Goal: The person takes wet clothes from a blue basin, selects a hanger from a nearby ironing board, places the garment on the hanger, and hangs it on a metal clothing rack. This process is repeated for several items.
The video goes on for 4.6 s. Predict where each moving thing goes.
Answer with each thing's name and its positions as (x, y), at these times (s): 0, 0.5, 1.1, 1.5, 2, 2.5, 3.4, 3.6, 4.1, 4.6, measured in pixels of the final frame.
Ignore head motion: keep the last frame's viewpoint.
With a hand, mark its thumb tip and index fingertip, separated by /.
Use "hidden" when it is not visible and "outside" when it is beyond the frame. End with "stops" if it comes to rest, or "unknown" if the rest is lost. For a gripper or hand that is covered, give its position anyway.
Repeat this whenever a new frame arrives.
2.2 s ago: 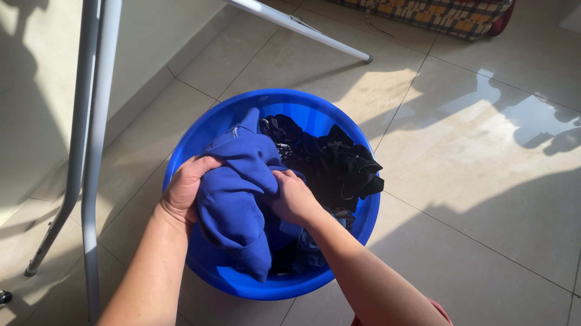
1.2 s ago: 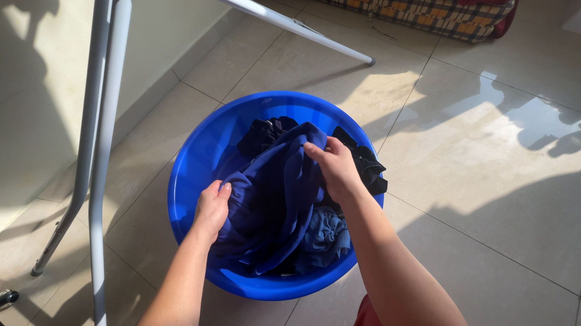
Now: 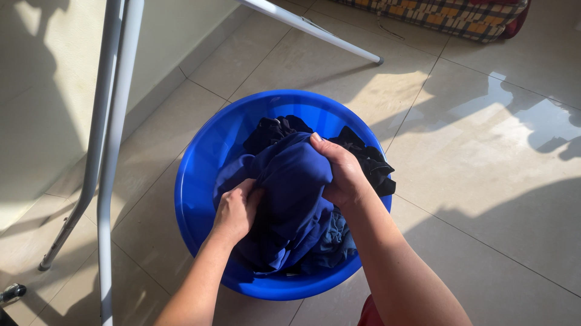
blue long-sleeved top: (280, 199) (258, 182) (279, 195) (285, 193) (266, 177) (266, 180) (262, 200) (268, 197) (287, 211) (291, 209)
left hand: (258, 191)/(259, 188) (206, 134)/(222, 139) (266, 194)/(263, 177) (243, 174)/(246, 171) (203, 124)/(220, 124) (204, 132)/(203, 128) (206, 144)/(222, 139) (214, 143)/(225, 138) (277, 171)/(280, 167) (276, 203)/(280, 194)
right hand: (317, 138)/(303, 144) (268, 200)/(277, 181) (306, 140)/(290, 142) (330, 125)/(317, 133) (270, 189)/(275, 173) (294, 157)/(285, 155) (272, 184)/(282, 167) (294, 152)/(291, 164) (302, 140)/(293, 146) (293, 148)/(284, 156)

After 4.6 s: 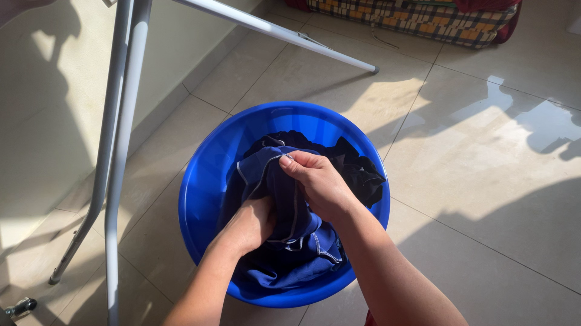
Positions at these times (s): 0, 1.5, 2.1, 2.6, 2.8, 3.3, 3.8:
blue long-sleeved top: (286, 217) (264, 215) (273, 210) (270, 208) (274, 214) (274, 215) (259, 207)
left hand: (271, 212)/(276, 203) (247, 165)/(238, 153) (251, 178)/(240, 164) (230, 185)/(223, 180) (250, 178)/(249, 173) (263, 205)/(253, 187) (192, 166)/(189, 162)
right hand: (284, 157)/(275, 166) (257, 186)/(253, 166) (287, 152)/(272, 153) (300, 147)/(278, 151) (289, 153)/(272, 158) (284, 158)/(264, 167) (290, 153)/(275, 157)

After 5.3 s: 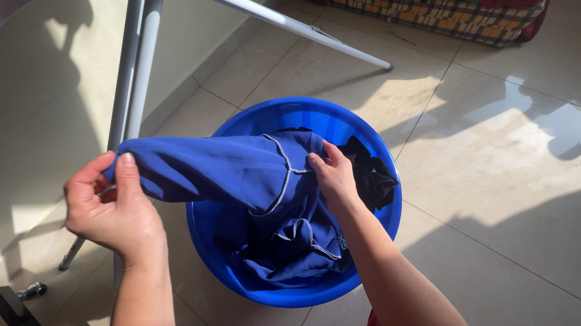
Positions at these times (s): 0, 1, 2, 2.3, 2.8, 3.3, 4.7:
blue long-sleeved top: (268, 199) (291, 188) (231, 227) (204, 247) hidden hidden hidden
left hand: (125, 157)/(114, 159) (246, 183)/(238, 181) (122, 138)/(122, 125) outside unknown
right hand: (309, 156)/(314, 140) (265, 197)/(247, 173) (277, 160)/(288, 152) (282, 138)/(277, 144) unknown

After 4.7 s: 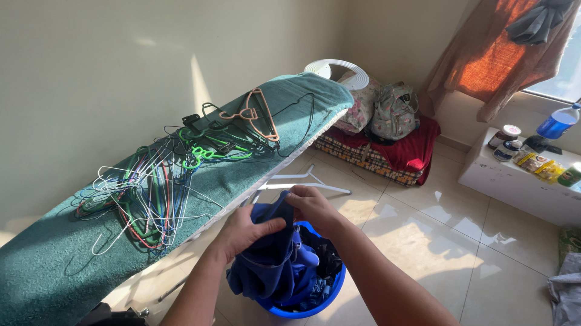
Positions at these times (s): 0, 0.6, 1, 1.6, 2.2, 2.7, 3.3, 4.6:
blue long-sleeved top: (271, 258) (272, 255) (268, 260) (258, 249) (241, 254) (217, 287) (222, 293) (255, 227)
left hand: (278, 220)/(271, 215) (254, 205)/(261, 202) (249, 204)/(256, 204) (207, 211)/(210, 211) (198, 237)/(189, 235) (189, 238)/(176, 225) (189, 235)/(190, 238) (196, 192)/(199, 195)
right hand: (288, 194)/(283, 201) (279, 215)/(273, 220) (267, 254)/(266, 252) (296, 192)/(294, 184) (262, 207)/(261, 196) (210, 249)/(201, 249) (201, 258)/(206, 244) (276, 163)/(275, 152)

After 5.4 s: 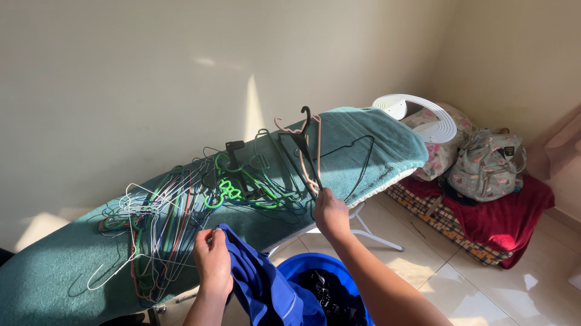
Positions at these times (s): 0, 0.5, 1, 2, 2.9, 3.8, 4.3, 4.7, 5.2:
blue long-sleeved top: (265, 285) (266, 285) (264, 289) (241, 323) outside outside outside outside outside
black wire hanger: (347, 165) (347, 165) (343, 172) (307, 211) (278, 295) outside outside outside outside
small peach plastic hanger: (307, 148) (300, 162) stops
black plastic hanger: (305, 149) (263, 188) stops
left hand: (218, 229)/(220, 230) (220, 228)/(221, 229) (220, 227)/(223, 229) (208, 231)/(212, 232) (198, 234)/(199, 234) outside outside outside outside
right hand: (320, 192)/(322, 197) (302, 213)/(304, 205) (322, 208)/(329, 212) (332, 225)/(335, 223) outside outside outside outside outside

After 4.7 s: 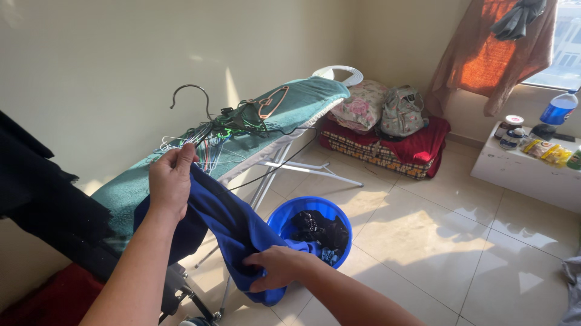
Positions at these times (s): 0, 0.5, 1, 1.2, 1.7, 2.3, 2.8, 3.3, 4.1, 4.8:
blue long-sleeved top: (222, 231) (242, 245) (205, 256) (181, 264) outside outside outside outside outside outside
black wire hanger: (245, 149) (200, 173) (165, 179) (122, 183) outside outside outside outside hidden hidden
left hand: (191, 145)/(197, 161) (136, 178)/(145, 193) (95, 193)/(109, 210) (41, 202)/(55, 221) outside outside outside outside outside outside
right hand: (253, 291)/(246, 265) (295, 202)/(285, 193) (276, 165)/(261, 166) (237, 164)/(222, 151) (124, 176)/(116, 170) (48, 219)/(48, 203) outside outside unknown

